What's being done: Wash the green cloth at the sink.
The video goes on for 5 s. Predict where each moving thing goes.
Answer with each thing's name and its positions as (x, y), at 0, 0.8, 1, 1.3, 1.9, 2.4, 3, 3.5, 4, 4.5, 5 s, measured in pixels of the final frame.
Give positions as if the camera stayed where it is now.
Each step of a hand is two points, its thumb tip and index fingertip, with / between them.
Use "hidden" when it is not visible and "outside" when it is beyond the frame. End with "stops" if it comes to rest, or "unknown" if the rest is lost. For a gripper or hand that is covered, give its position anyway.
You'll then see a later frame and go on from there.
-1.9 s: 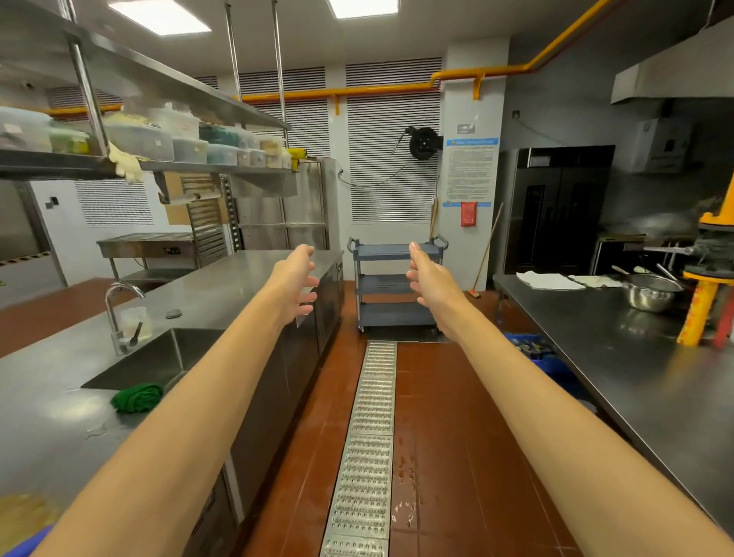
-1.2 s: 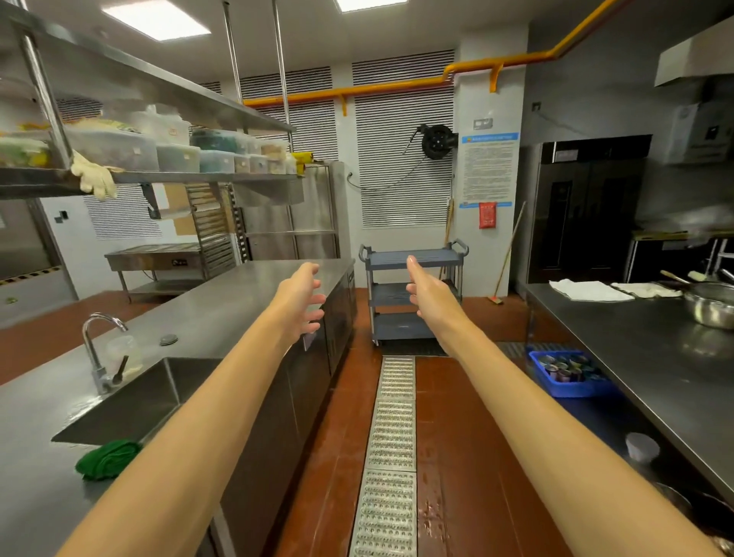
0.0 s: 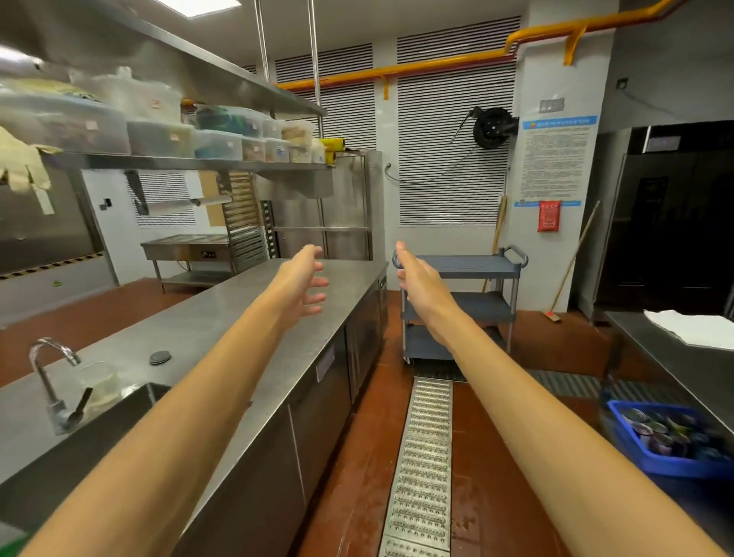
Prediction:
green cloth: (11, 549) (11, 549) (11, 549) (11, 549) (11, 549) (11, 549) (11, 549) outside (13, 528) (76, 454) (97, 398)
left hand: (318, 249)/(327, 267) (155, 275)/(166, 290) (134, 279)/(149, 295) (119, 280)/(129, 294) (79, 332)/(89, 344) (14, 406)/(27, 418) outside outside (5, 537)/outside (72, 440)/(51, 440) (108, 418)/(96, 415)
right hand: (397, 242)/(395, 255) (222, 259)/(226, 276) (198, 258)/(205, 275) (181, 251)/(184, 268) (137, 295)/(131, 308) (81, 360)/(82, 378) (7, 461)/(11, 488) (35, 551)/(36, 536) outside/(9, 499) (41, 409)/(35, 418) (87, 340)/(78, 343)

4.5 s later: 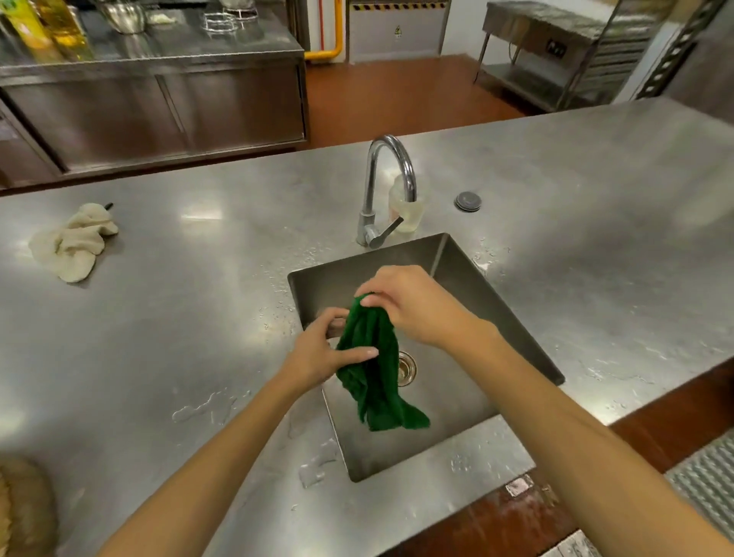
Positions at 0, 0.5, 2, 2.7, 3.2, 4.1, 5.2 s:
green cloth: (374, 368) (425, 310) (432, 305) (426, 282) (420, 282) (423, 289) (424, 308)
left hand: (377, 354)/(358, 320) (422, 340)/(410, 317) (436, 281)/(449, 288) (435, 264)/(442, 265) (431, 274)/(435, 264) (432, 276)/(434, 276) (432, 303)/(442, 295)
right hand: (365, 295)/(355, 299) (478, 235)/(461, 233) (419, 297)/(433, 285) (443, 303)/(453, 247) (418, 323)/(425, 316) (449, 306)/(459, 276) (406, 351)/(414, 341)

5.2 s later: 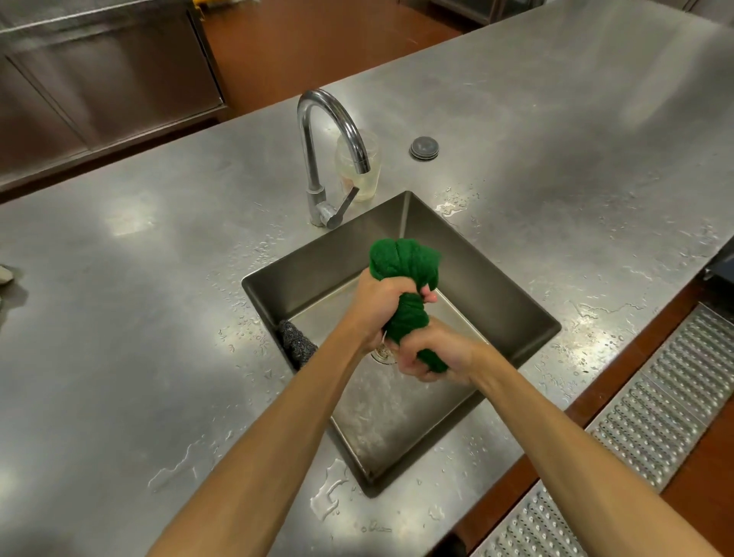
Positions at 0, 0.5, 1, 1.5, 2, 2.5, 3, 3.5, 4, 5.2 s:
green cloth: (407, 301) (402, 312) (413, 316) (413, 318) (407, 326) (391, 302) (392, 263) (404, 268) (380, 274) (411, 272)
left hand: (416, 297)/(426, 286) (409, 312)/(410, 306) (437, 278)/(449, 288) (387, 301)/(394, 312) (406, 291)/(418, 310) (403, 289)/(401, 290) (411, 261)/(379, 250) (416, 271)/(410, 244) (371, 260)/(372, 262) (423, 265)/(426, 251)
right hand: (399, 365)/(405, 351) (396, 343)/(433, 253) (400, 320)/(407, 271) (411, 318)/(408, 280) (405, 351)/(408, 315) (418, 343)/(411, 287) (396, 311)/(404, 301) (391, 329)/(402, 320) (422, 299)/(411, 248) (407, 344)/(421, 330)

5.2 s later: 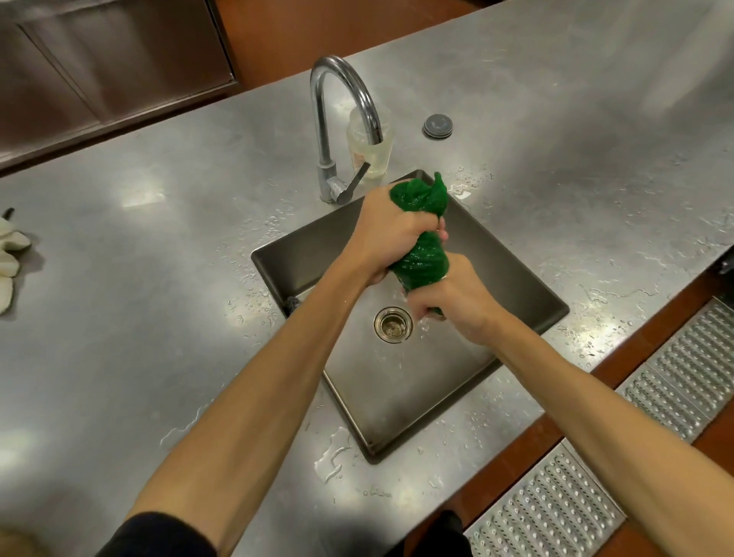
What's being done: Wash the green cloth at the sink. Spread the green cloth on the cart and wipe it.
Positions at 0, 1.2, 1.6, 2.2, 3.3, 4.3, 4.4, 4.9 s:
green cloth: (421, 241) (415, 273) (537, 314) outside outside outside outside outside
left hand: (433, 235)/(436, 221) (413, 211)/(424, 209) (567, 245)/(558, 248) outside outside outside outside outside
right hand: (414, 313)/(429, 300) (425, 289)/(441, 283) (546, 353)/(579, 350) outside outside outside outside outside

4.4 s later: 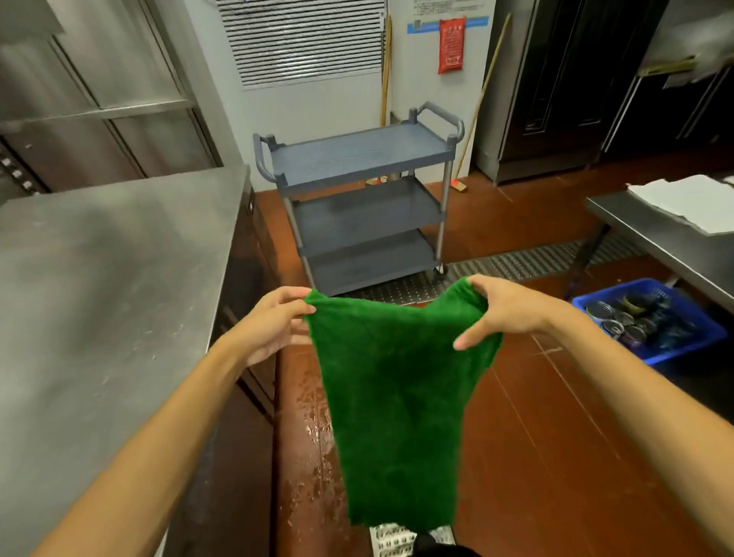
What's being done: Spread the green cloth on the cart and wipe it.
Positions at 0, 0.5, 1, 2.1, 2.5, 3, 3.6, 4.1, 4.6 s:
green cloth: (400, 396) (391, 293) (385, 273) (360, 186) (365, 144) (343, 139) (310, 95) (296, 96) (296, 74)
left hand: (313, 312)/(316, 297) (349, 256)/(343, 253) (341, 233)/(338, 238) (328, 166)/(328, 157) (331, 133)/(330, 126) (313, 121)/(314, 116) (275, 83)/(273, 84) (265, 74)/(263, 74) (266, 65)/(263, 65)
right hand: (455, 349)/(457, 296) (463, 253)/(462, 242) (451, 216)/(447, 205) (401, 152)/(400, 152) (388, 122)/(389, 123) (378, 111)/(377, 113) (336, 66)/(338, 69) (323, 58)/(324, 60) (318, 43)/(320, 47)

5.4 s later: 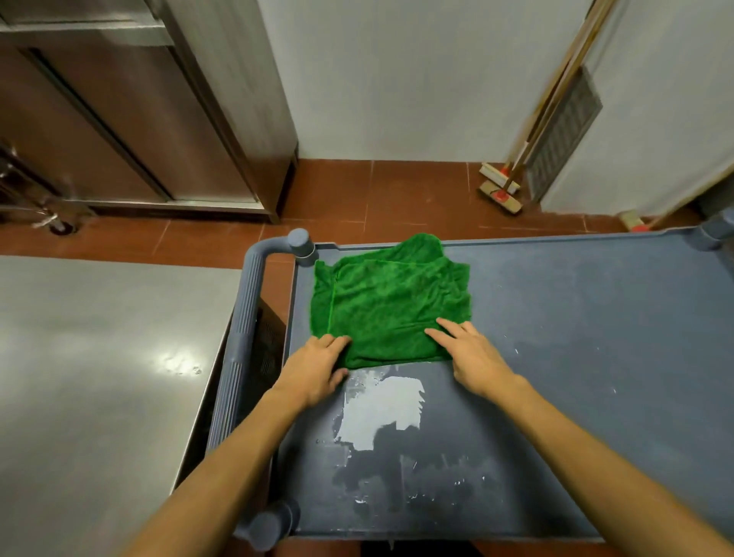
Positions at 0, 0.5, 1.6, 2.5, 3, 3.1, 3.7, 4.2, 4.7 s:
green cloth: (389, 306) (391, 337) (392, 457) (392, 471) (392, 474) (391, 471) (390, 468) (391, 474) (397, 477)
left hand: (345, 369)/(345, 337) (341, 404)/(340, 389) (354, 543)/(339, 518) (339, 556)/(331, 537) (347, 513)/(321, 536) (349, 507)/(323, 525) (379, 541)/(367, 509) (370, 534)/(366, 522) (371, 531)/(359, 523)
right hand: (463, 358)/(429, 325) (467, 398)/(441, 356) (493, 530)/(454, 489) outside/(452, 510) (460, 507)/(467, 485) (455, 503)/(466, 496) (428, 546)/(424, 503) (431, 526)/(426, 515) (443, 525)/(431, 524)

